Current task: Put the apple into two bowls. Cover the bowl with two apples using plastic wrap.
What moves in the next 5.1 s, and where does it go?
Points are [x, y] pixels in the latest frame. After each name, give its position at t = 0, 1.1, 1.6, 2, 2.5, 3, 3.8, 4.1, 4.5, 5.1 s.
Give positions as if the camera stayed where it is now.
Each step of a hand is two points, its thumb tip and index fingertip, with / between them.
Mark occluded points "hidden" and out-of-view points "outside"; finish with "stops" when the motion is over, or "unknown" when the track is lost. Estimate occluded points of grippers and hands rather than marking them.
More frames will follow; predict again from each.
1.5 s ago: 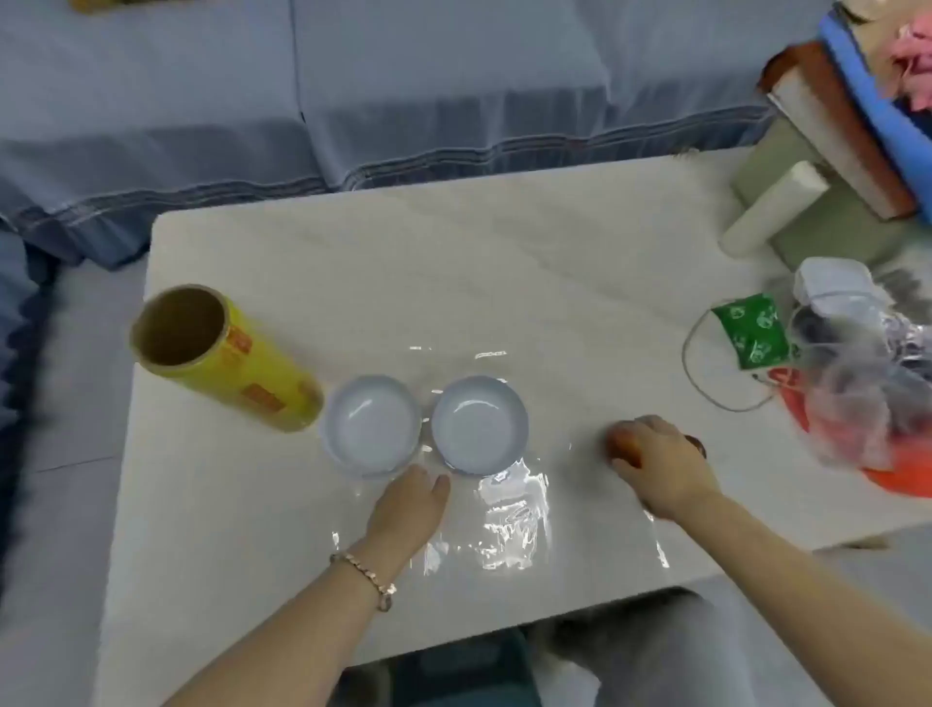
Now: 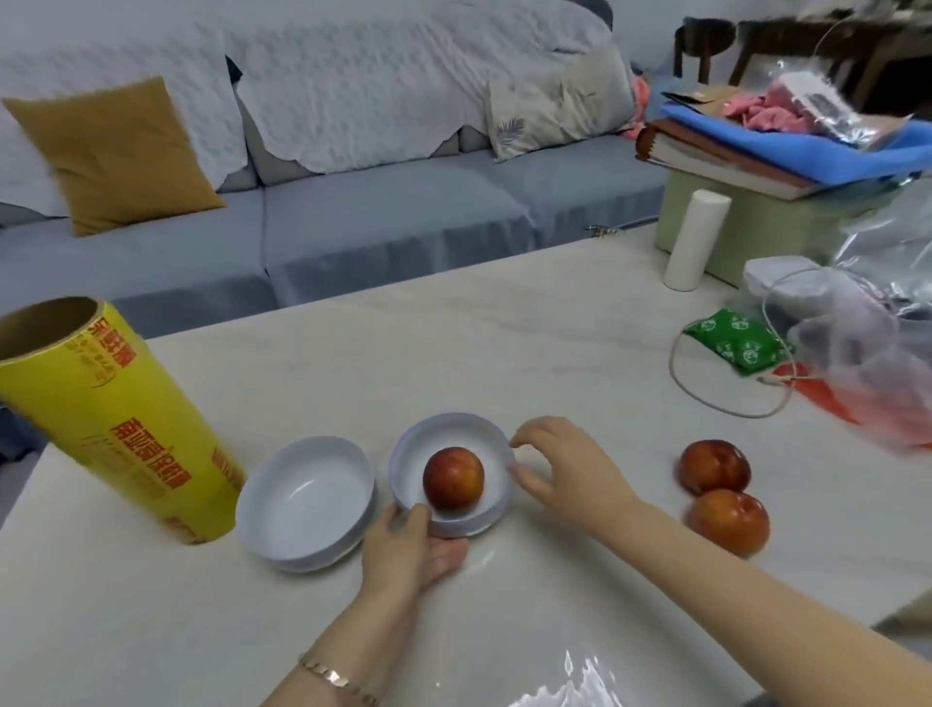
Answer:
yellow plastic wrap roll: [128, 430] [128, 430] [128, 430] [128, 430] [128, 430] [128, 430] [128, 430] [128, 430] [140, 425] [156, 673]
pale blue bowl: [451, 472] [477, 425] stops
pale blue bowl: [306, 503] [314, 500] [341, 541] [347, 540] [347, 540] [347, 540] [335, 545] [365, 604] [331, 627] [331, 627]
dark red apple: [714, 468] [352, 459] [289, 564] [311, 550] [332, 549] [311, 555] [334, 630] stops
orange-red apple: [728, 522] [728, 522] [728, 522] [728, 522] [647, 496] [328, 535] [230, 655] stops
left hand: [424, 510]/[435, 507] [278, 539]/[254, 504] [286, 573]/[264, 519] [336, 574]/[329, 558] [352, 554]/[349, 522] [338, 563]/[342, 518] [310, 582]/[282, 505] [234, 514]/[88, 510] [217, 442]/[101, 433] [164, 606]/[154, 522]
right hand: [506, 466]/[511, 449] [339, 500]/[348, 424] [301, 599]/[291, 523] [514, 496]/[496, 462] [627, 520]/[640, 468] [354, 531]/[334, 513] [397, 551]/[377, 521] [438, 596]/[402, 565] [377, 532]/[366, 495] [150, 567]/[219, 481]

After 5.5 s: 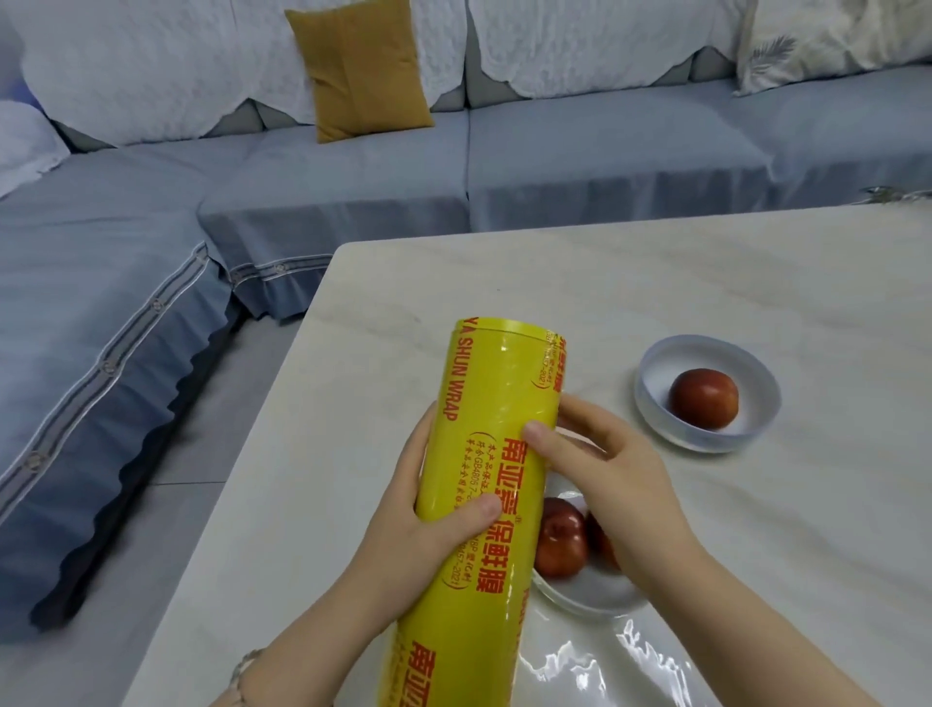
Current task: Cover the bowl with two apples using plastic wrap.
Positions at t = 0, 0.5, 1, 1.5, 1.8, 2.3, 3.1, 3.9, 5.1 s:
yellow plastic wrap roll: [475, 518] [473, 517] [446, 520] [458, 497] [470, 499] [495, 453] [492, 430] [481, 439] [576, 454]
clear plastic wrap sheet: hidden hidden hidden [561, 415] [549, 441] [585, 388] [576, 378] [556, 444] [669, 476]
left hand: [502, 506]/[458, 399] [512, 519]/[461, 384] [504, 488]/[410, 374] [521, 470]/[425, 355] [537, 469]/[436, 355] [554, 442]/[474, 353] [530, 418]/[466, 339] [505, 404]/[450, 361] [627, 431]/[555, 352]
right hand: [524, 428]/[524, 393] [575, 402]/[553, 408] [576, 402]/[577, 419] [544, 434]/[550, 442] [516, 491]/[536, 495] [559, 416]/[589, 421] [589, 407]/[579, 427] [561, 430]/[568, 454] [721, 400]/[702, 440]

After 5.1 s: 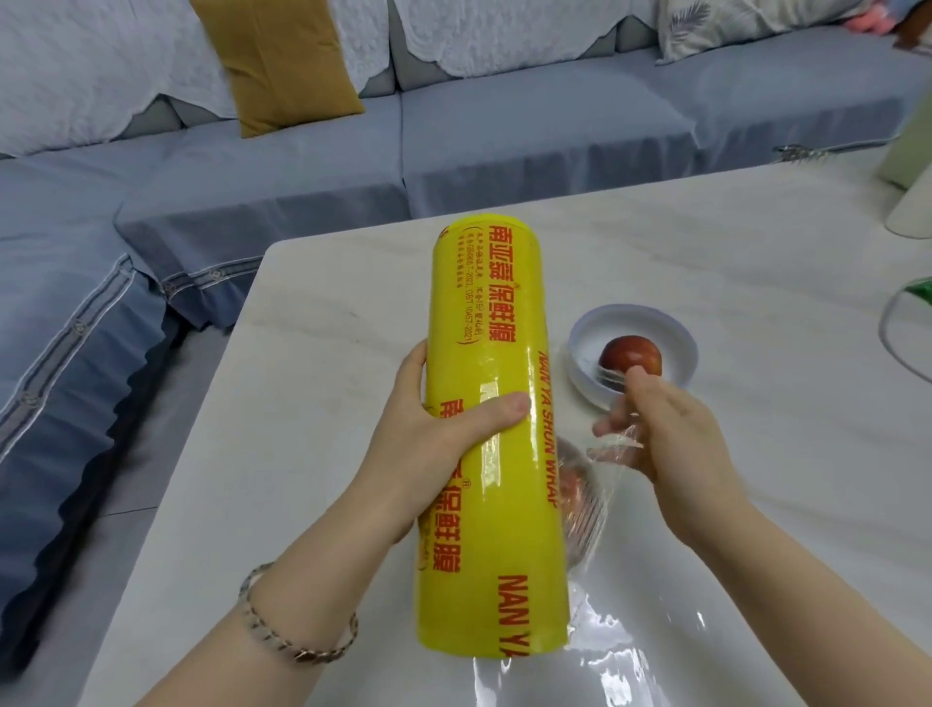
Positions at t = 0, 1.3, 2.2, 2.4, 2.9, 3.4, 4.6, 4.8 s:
yellow plastic wrap roll: [492, 434] [437, 475] [388, 498] [381, 516] [390, 513] [392, 519] [383, 522] [384, 520]
pale blue bowl: [574, 507] [574, 507] [518, 485] [518, 470] [509, 470] stops
clear plastic wrap sheet: [585, 445] [535, 499] [511, 487] [504, 480] [504, 481] stops
left hand: [529, 407]/[467, 335] [506, 452]/[413, 339] [431, 443]/[348, 381] [433, 459]/[343, 397] [424, 442]/[348, 405] [417, 413]/[379, 366] [408, 413]/[412, 361] [408, 413]/[416, 366]
right hand: [628, 366]/[612, 406] [593, 475]/[586, 465] [589, 439]/[592, 484] [590, 426]/[588, 467] [539, 405]/[525, 371] [420, 403]/[429, 399] [413, 409]/[444, 392] [421, 410]/[447, 392]

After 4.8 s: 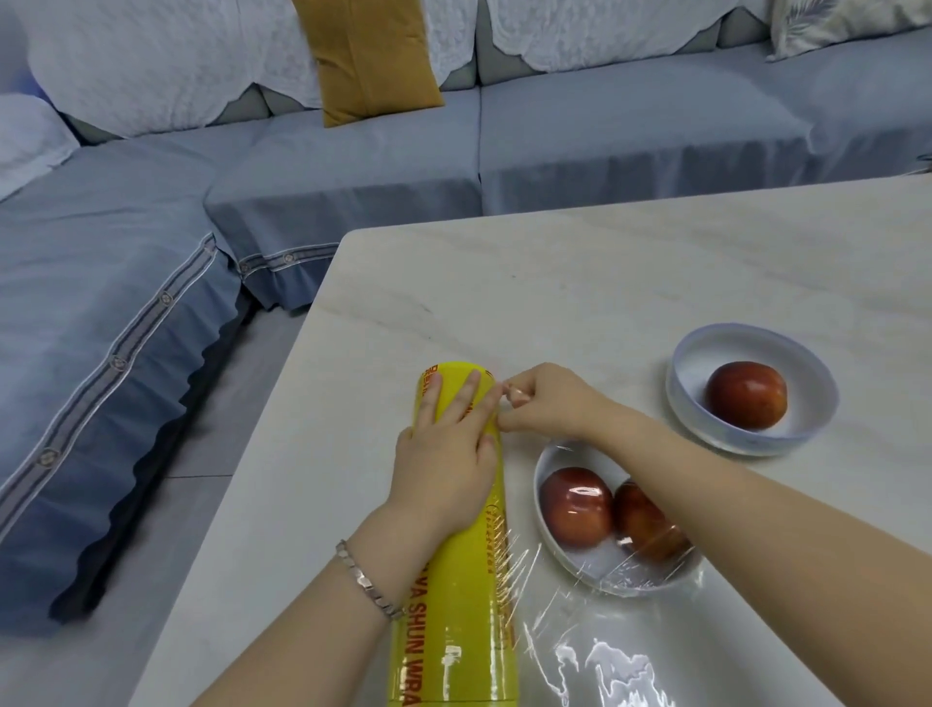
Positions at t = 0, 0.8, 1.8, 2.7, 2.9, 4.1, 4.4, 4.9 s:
yellow plastic wrap roll: [456, 536] [457, 527] [454, 538] [449, 533] [448, 534] [448, 534] [444, 527] [436, 471]
clear plastic wrap sheet: [585, 518] [586, 517] [584, 530] [587, 523] [585, 526] [603, 518] [610, 505] [618, 495]
left hand: [489, 423]/[500, 373] [493, 425]/[509, 378] [475, 415]/[460, 364] [482, 418]/[439, 359] [482, 419]/[440, 359] [488, 439]/[400, 394] [479, 468]/[434, 457] [468, 419]/[418, 412]
right hand: [501, 421]/[535, 405] [536, 414]/[506, 422] [478, 473]/[498, 447] [517, 479]/[499, 508] [502, 490]/[484, 495] [502, 563]/[481, 561] [462, 608]/[516, 603] [495, 510]/[515, 519]

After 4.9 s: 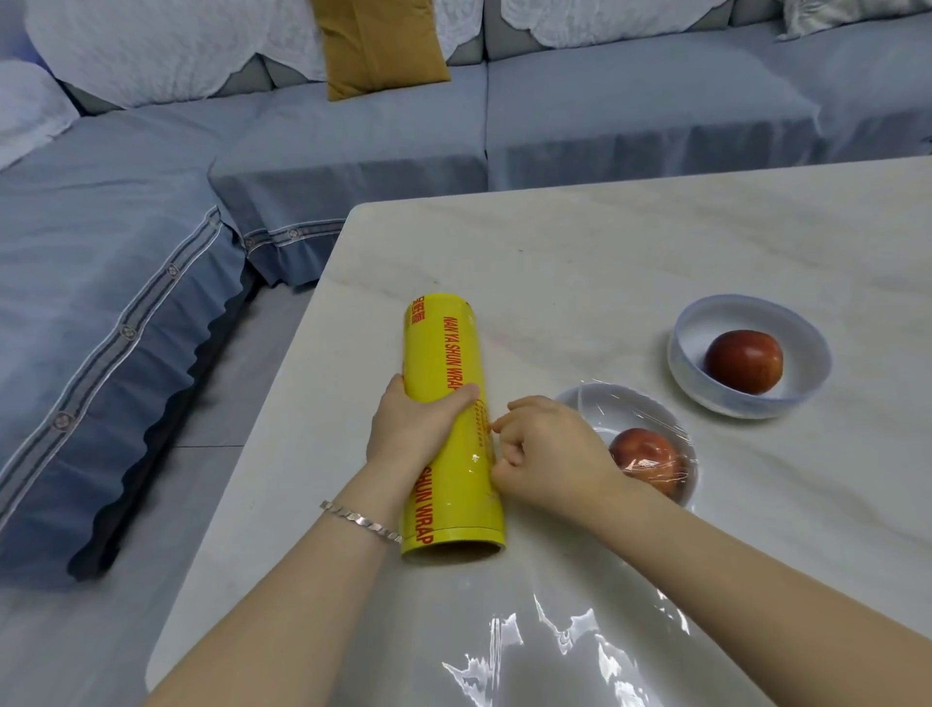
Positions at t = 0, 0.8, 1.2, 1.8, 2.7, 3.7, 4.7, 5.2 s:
yellow plastic wrap roll: [449, 426] [444, 427] [430, 402] [397, 281] [389, 276] stops
clear plastic wrap sheet: [620, 449] [616, 459] [607, 474] [615, 465] [606, 499] [618, 497] [618, 495] [620, 488]
left hand: [478, 379]/[429, 375] [468, 378]/[429, 376] [456, 369]/[391, 349] [454, 308]/[352, 265] [546, 444]/[545, 434] [584, 441]/[564, 469] [560, 407]/[551, 442] [559, 393]/[552, 424]
right hand: [504, 462]/[524, 468] [525, 520]/[530, 498] [603, 423]/[554, 430] [649, 404]/[632, 378] [681, 508]/[685, 431] [643, 382]/[633, 407] [612, 405]/[637, 414] [615, 402]/[625, 424]

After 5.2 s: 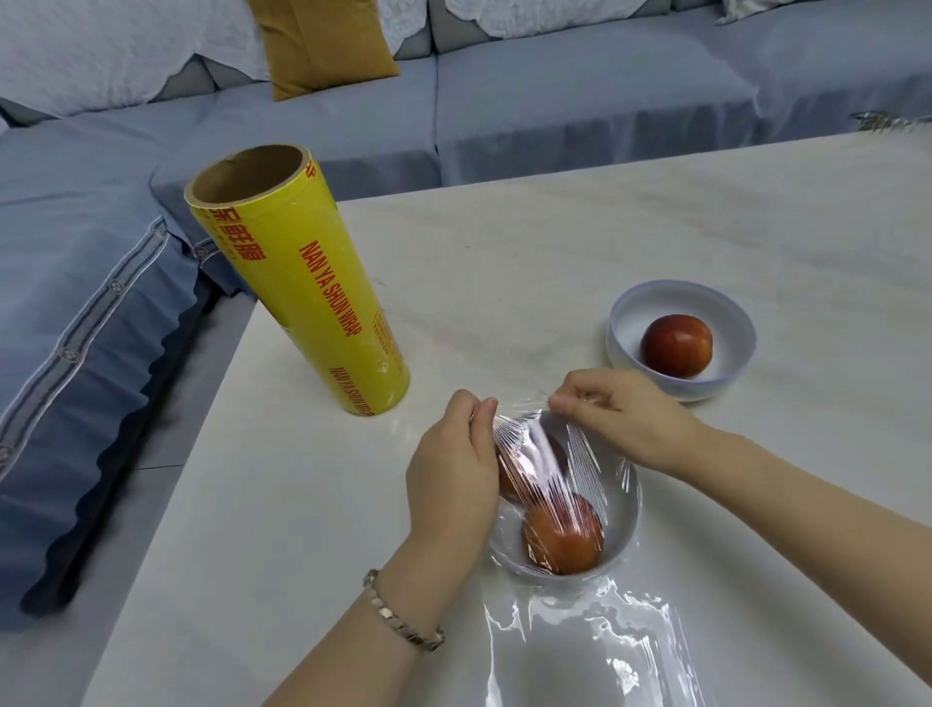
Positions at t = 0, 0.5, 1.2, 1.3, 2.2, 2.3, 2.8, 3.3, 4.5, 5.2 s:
pale blue bowl: [559, 496] [559, 496] [559, 496] [559, 496] [563, 487] [565, 485] [546, 475] [545, 476] [531, 472] [537, 466]
clear plastic wrap sheet: [556, 481] [553, 482] [556, 496] [557, 497] [575, 485] [575, 487] [556, 474] [561, 478] [544, 480] [547, 473]
left hand: [486, 391]/[482, 423] [467, 389]/[472, 417] [500, 425]/[476, 451] [494, 424]/[464, 449] [620, 563]/[543, 389] [619, 561]/[544, 390] [630, 510]/[495, 388] [609, 550]/[565, 387] [570, 574]/[550, 388] [583, 550]/[548, 385]
right hand: [544, 396]/[556, 418] [554, 359]/[565, 383] [542, 392]/[562, 420] [558, 371]/[560, 427] [604, 372]/[616, 387] [602, 381]/[612, 393] [605, 420]/[593, 460] [634, 377]/[632, 397] [609, 402]/[608, 425] [598, 388]/[636, 400]

